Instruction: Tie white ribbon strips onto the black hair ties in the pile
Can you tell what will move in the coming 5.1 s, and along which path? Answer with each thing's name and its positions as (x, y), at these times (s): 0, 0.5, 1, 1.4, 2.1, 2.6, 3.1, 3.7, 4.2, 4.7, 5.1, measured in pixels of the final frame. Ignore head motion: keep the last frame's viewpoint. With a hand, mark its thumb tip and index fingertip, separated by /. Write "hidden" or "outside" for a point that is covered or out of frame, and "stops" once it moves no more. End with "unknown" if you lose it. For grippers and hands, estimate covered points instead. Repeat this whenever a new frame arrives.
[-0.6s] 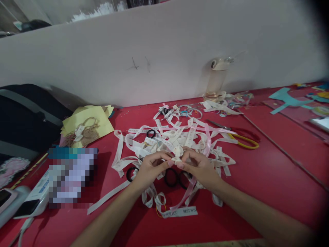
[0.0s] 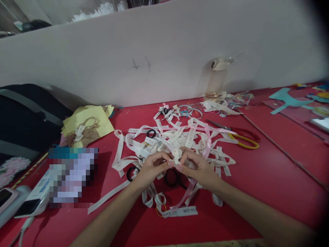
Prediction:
hair tie with white ribbon bow: (177, 158) (178, 163) (175, 160) (178, 153) (169, 115) (181, 98) (184, 104) (172, 115) (167, 111) (170, 102) (164, 105)
left hand: (173, 162)/(169, 166) (175, 166)/(175, 169) (171, 158)/(172, 161) (169, 157)/(172, 154) (174, 164)/(180, 164) (175, 164)/(180, 165) (175, 165)/(180, 165) (175, 165)/(180, 166) stops
right hand: (177, 166)/(183, 168) (180, 157)/(180, 161) (179, 157)/(177, 158) (185, 148)/(181, 148) (168, 115)/(167, 114) (178, 92)/(178, 98) (181, 91)/(181, 96) (174, 116)/(172, 112) (171, 111)/(169, 108) (171, 101)/(167, 100) (165, 105)/(162, 100)

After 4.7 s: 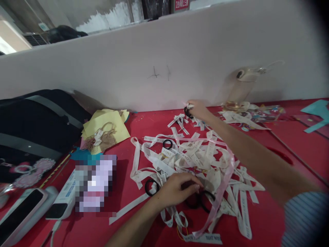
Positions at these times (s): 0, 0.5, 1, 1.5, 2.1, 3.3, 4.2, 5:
hair tie with white ribbon bow: (189, 111) (180, 114) (180, 121) stops
white printed ribbon strip: hidden hidden hidden hidden hidden hidden (193, 163) (203, 153)
left hand: (200, 187)/(205, 189) (200, 188)/(205, 189) (200, 189)/(205, 190) (201, 190)/(206, 191) (201, 190)/(205, 191) (188, 174)/(192, 171) (175, 171)/(183, 165) (160, 160)/(164, 155)
right hand: (189, 111)/(185, 109) (182, 113)/(179, 108) (180, 120)/(178, 121) unknown

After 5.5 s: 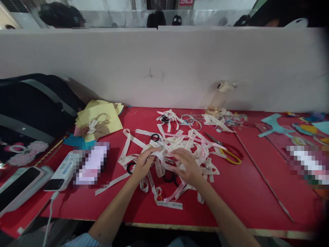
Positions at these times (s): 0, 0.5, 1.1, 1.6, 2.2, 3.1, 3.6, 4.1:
white printed ribbon strip: (159, 155) (170, 166) (170, 169) (166, 166) (157, 157) (160, 163) (156, 159) (157, 153)
left hand: (154, 155)/(160, 150) (166, 149)/(169, 143) (176, 173)/(185, 177) (169, 179)/(180, 182) (162, 164)/(172, 169) (169, 176)/(177, 177) (165, 163)/(177, 156) (158, 145)/(173, 149)
right hand: (172, 166)/(171, 155) (165, 167)/(154, 170) (174, 149)/(167, 151) (173, 148)/(173, 157) (174, 152)/(172, 150) (171, 155)/(164, 153) (170, 158)/(165, 156) (170, 157)/(171, 160)

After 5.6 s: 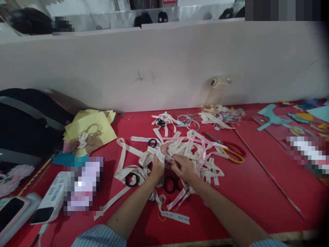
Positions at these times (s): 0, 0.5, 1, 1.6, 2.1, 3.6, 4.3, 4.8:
white printed ribbon strip: (160, 156) (163, 157) (166, 161) (171, 169) (173, 167) (178, 166) stops
right hand: (173, 163)/(175, 167) (173, 165)/(175, 172) (173, 173)/(169, 176) (176, 175)/(167, 172) (180, 172)/(172, 169) (196, 153)/(179, 151) (183, 159)/(176, 153) (186, 161)/(177, 154)

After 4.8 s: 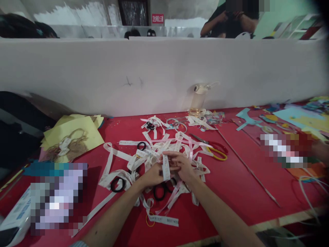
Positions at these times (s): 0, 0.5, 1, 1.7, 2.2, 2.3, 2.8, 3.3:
white printed ribbon strip: (166, 167) (166, 167) (162, 169) (153, 164) (152, 163) (153, 164) (154, 164) (154, 159)
left hand: (175, 178)/(180, 171) (176, 181)/(180, 173) (172, 179)/(177, 171) (154, 154)/(171, 161) (156, 155)/(162, 169) (158, 158)/(160, 173) (158, 163)/(165, 168) (158, 154)/(163, 161)
right hand: (173, 161)/(165, 154) (171, 159)/(165, 153) (164, 161)/(161, 156) (162, 159)/(160, 161) (162, 162)/(161, 165) (162, 162)/(161, 164) (162, 161)/(160, 163) (162, 164)/(162, 165)

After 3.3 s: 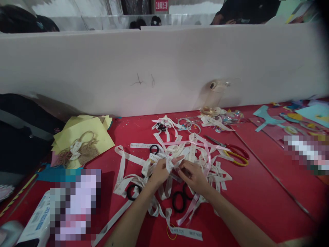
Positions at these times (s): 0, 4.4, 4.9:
white printed ribbon strip: (171, 165) (163, 165) (164, 168)
black hair tie: (189, 191) (179, 182) (179, 173)
right hand: (179, 171)/(179, 172) (181, 177)/(174, 179) (172, 173)/(171, 172)

